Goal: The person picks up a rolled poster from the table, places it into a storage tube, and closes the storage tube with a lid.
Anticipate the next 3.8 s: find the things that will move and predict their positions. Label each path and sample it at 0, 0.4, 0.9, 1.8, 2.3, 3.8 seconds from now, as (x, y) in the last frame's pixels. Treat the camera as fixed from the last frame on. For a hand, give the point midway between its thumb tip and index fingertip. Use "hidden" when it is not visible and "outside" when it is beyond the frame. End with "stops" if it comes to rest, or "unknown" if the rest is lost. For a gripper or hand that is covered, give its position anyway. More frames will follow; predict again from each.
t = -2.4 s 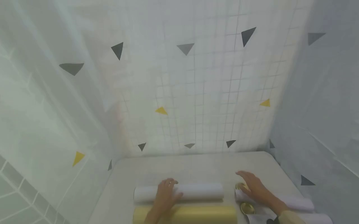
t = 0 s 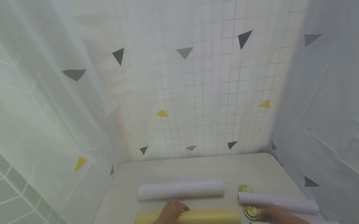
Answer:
yellow storage tube: (188, 218) (188, 217) (188, 217) (186, 212) (185, 211) (184, 208)
rolled white poster: (288, 221) (286, 222) (281, 218) (278, 215) (278, 214) (272, 211)
left hand: (193, 217) (194, 220) (196, 220) (191, 213) (190, 211) (189, 209)
right hand: outside (262, 222) (250, 212) (242, 205) (240, 201) (238, 203)

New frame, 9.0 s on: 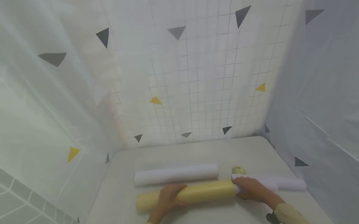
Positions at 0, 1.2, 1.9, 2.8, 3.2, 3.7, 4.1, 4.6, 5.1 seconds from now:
rolled white poster: (247, 187) (244, 190) (241, 188) (239, 190) (240, 191) (239, 190) (237, 189) stops
right hand: (238, 190) (248, 193) (243, 189) (238, 191) (244, 191) (244, 191) (240, 190) (238, 191) (241, 190)

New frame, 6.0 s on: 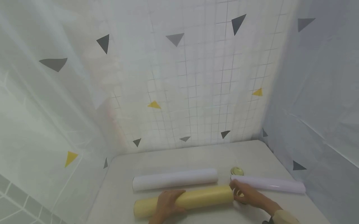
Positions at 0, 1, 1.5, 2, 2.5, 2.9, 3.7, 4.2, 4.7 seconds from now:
round gold lid: (243, 198) (243, 196) (243, 194) (243, 195) (241, 195) (241, 196) (238, 196) (235, 193) (234, 190)
right hand: (234, 194) (239, 198) (244, 196) (243, 193) (242, 194) (243, 195) (237, 193) (235, 193) (234, 188)

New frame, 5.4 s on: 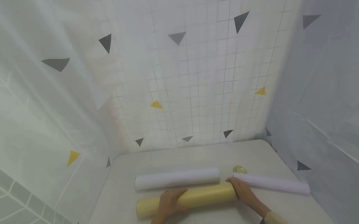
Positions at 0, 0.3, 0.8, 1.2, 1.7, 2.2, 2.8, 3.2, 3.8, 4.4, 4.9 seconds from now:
left hand: (191, 201) (192, 200) (191, 200) (191, 199) (191, 198) (191, 199) (192, 200) (192, 200) (193, 203) (193, 189) (185, 180)
right hand: (233, 180) (233, 180) (232, 182) (229, 181) (227, 180) (227, 181) (227, 181) (227, 182) (226, 191) stops

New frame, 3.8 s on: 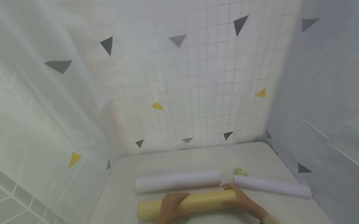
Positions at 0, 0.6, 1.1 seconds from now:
left hand: (193, 204) (193, 191) (185, 182)

